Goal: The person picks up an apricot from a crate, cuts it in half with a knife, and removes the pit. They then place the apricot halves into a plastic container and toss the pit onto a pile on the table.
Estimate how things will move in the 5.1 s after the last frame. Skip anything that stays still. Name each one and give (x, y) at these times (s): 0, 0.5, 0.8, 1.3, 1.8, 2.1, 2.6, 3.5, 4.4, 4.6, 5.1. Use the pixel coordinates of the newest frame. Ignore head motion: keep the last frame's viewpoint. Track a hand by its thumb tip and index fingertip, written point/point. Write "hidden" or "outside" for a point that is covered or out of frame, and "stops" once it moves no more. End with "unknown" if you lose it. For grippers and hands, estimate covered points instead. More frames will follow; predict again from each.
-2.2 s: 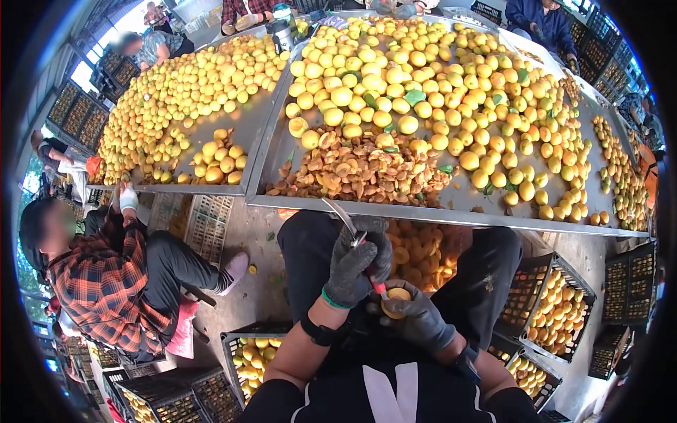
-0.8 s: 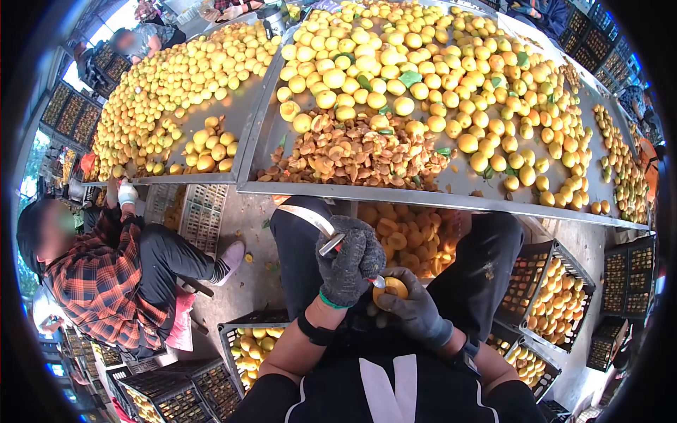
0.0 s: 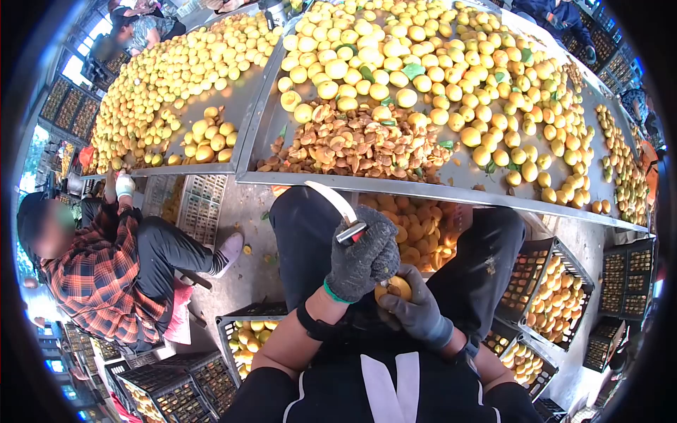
red-handled curved knife: (353, 231) (360, 233) (360, 225) (350, 230) (342, 221) (342, 223) (334, 224) (332, 234) (343, 223) (343, 219) (321, 214)
apricot half: (394, 291) (395, 287) (396, 291) (436, 225) (445, 166) hidden hidden hidden hidden hidden hidden
left hand: (380, 225)/(387, 227) (384, 225)/(388, 226) (385, 220)/(390, 226) (353, 203)/(357, 211) (353, 211)/(356, 217) (349, 210)/(355, 215) (344, 212)/(352, 216) (346, 223)/(349, 226) (354, 214)/(358, 215) (357, 210)/(361, 211) (328, 203)/(338, 204)
right hand: (385, 296)/(388, 276) (379, 298)/(385, 270) (396, 296)/(385, 280) (456, 203)/(429, 208) (454, 153)/(441, 160) (433, 213)/(428, 210) (408, 237)/(402, 226) (401, 279)/(400, 275) (379, 223)/(378, 219) (384, 203)/(383, 198) (397, 235)/(391, 230)

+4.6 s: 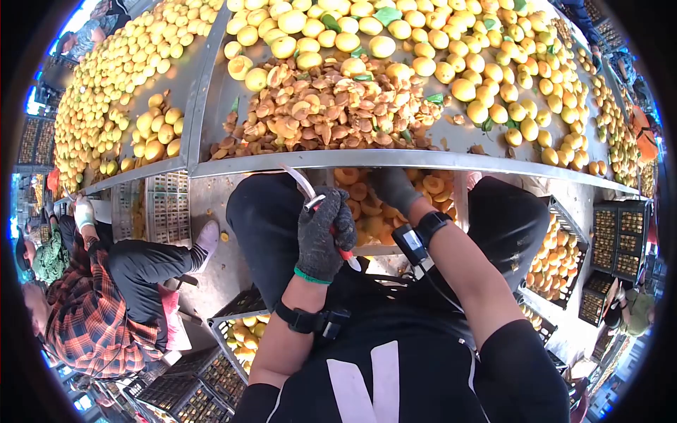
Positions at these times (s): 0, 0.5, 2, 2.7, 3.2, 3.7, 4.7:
red-handled curved knife: (319, 210) (290, 212) (279, 209) (234, 241) (269, 221) (277, 224) (272, 266)
left hand: (335, 196)/(340, 196) (297, 196)/(310, 195) (283, 207)/(298, 210) (211, 238)/(233, 222) (253, 221)/(267, 204) (260, 221)/(279, 202) (282, 257)/(292, 252)
right hand: (366, 173)/(364, 166) (385, 209)/(377, 203) (403, 295)/(397, 296) (402, 306)/(407, 301) (396, 308)/(398, 298) (416, 302)/(411, 299) (386, 256)/(392, 247)

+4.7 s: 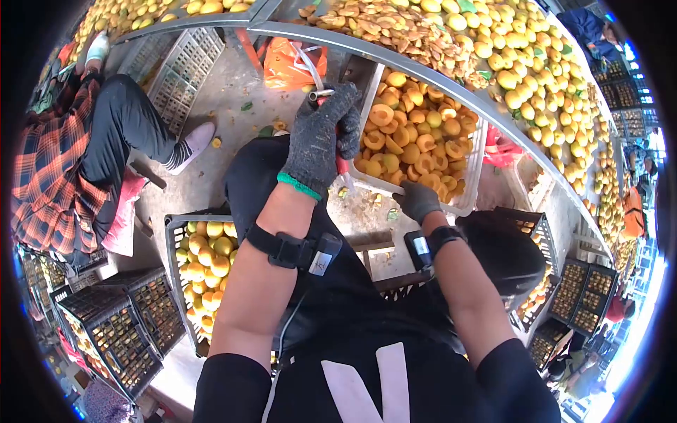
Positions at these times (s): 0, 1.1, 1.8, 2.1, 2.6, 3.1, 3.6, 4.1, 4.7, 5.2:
red-handled curved knife: (325, 106) (343, 104) (383, 87) (391, 54) (347, 107) (372, 105) (393, 86) (406, 92) (418, 98) (399, 90)
white plastic container of apricot halves: (416, 137) (421, 161) (408, 185) (413, 176) (423, 163) (407, 168) (417, 165) (415, 166) (405, 171) (422, 156)
left hand: (348, 95)/(357, 98) (364, 91)/(370, 93) (405, 92)/(398, 87) (410, 61)/(407, 59) (366, 91)/(368, 92) (384, 80)/(391, 84) (412, 79)/(417, 81) unknown
right hand: (394, 197)/(402, 192) (381, 255)/(385, 244) (364, 271)/(359, 281) (377, 261)/(365, 265) (443, 229)/(441, 228) (439, 243)/(440, 248) (453, 233)/(452, 236) (443, 247)/(439, 244) (440, 239)/(435, 236) (439, 222)/(425, 214)

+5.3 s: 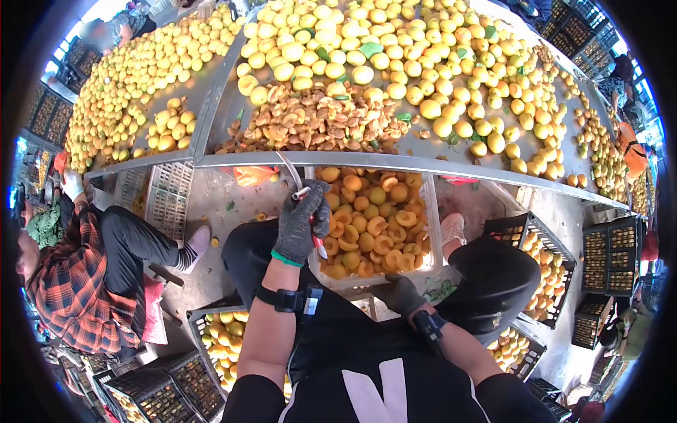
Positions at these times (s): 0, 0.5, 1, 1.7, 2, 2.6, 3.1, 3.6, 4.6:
red-handled curved knife: (304, 201) (312, 203) (290, 204) (282, 200) (311, 201) (341, 191) (350, 162) (359, 161) hidden
left hand: (318, 190)/(324, 188) (326, 196)/(332, 192) (305, 204)/(311, 198) (295, 196)/(303, 190) (325, 197)/(331, 194) (354, 190)/(358, 187) (363, 163)/(367, 160) (372, 159)/(376, 158) (387, 239)/(390, 231)
right hand: (386, 276)/(372, 277) (407, 228)/(416, 225) (406, 225)/(405, 219) (361, 216)/(355, 206) (384, 182)/(379, 173) (399, 91)/(400, 76) (424, 55)/(423, 46) (402, 66)/(410, 55) (397, 221)/(391, 216)

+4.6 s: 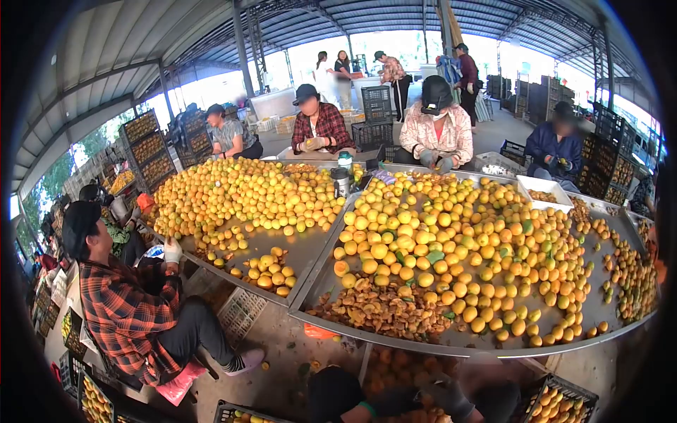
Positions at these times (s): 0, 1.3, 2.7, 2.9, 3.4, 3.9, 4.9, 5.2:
red-handled curved knife: hidden outside outside (345, 419) (343, 378) (359, 379) (380, 340) (386, 337)
white plastic container of apricot halves: (410, 372) (410, 372) (410, 372) (410, 372) (407, 386) (398, 381) (414, 411) (416, 396)
whole yellow apricot: hidden hidden outside outside outside (358, 419) hidden hidden
left hand: (417, 398)/(420, 394) outside outside outside/(346, 418) (351, 382)/(347, 380) (365, 384)/(363, 379) (385, 344)/(380, 335) (384, 343)/(389, 336)
right hand: (425, 385)/(422, 382) (416, 420)/(412, 416) outside outside outside (351, 419)/(350, 407) outside outside

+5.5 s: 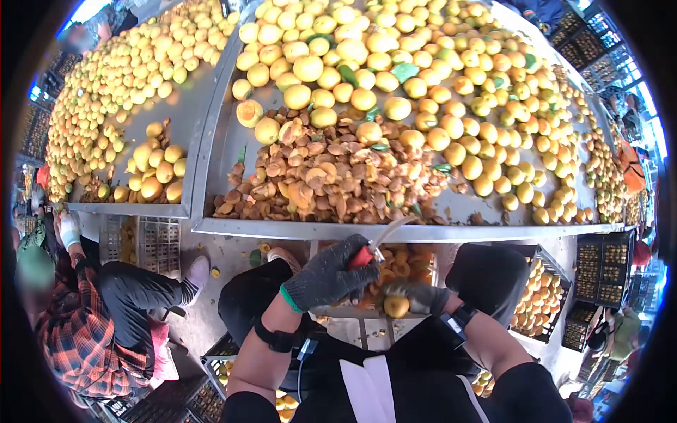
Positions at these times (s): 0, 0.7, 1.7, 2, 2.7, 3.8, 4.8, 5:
red-handled curved knife: (369, 253) (422, 320) (421, 337) (418, 338) (413, 340) (401, 346) (403, 342) (408, 355)
whole yellow apricot: (396, 305) (436, 324) (441, 332) (442, 340) (435, 341) (422, 349) (475, 331) (472, 342)
left hand: (376, 273)/(374, 257) (426, 352)/(409, 331) (422, 352)/(409, 332) (421, 353)/(409, 336) (414, 350)/(405, 332) (423, 361)/(420, 346) (417, 358)/(406, 341) (420, 362)/(412, 346)
right hand: (391, 307)/(380, 302) (440, 308)/(427, 305) (452, 311)/(437, 316) (454, 318)/(436, 322) (450, 316)/(433, 324) (407, 361)/(419, 339) (495, 334)/(471, 299) (470, 364)/(469, 319)

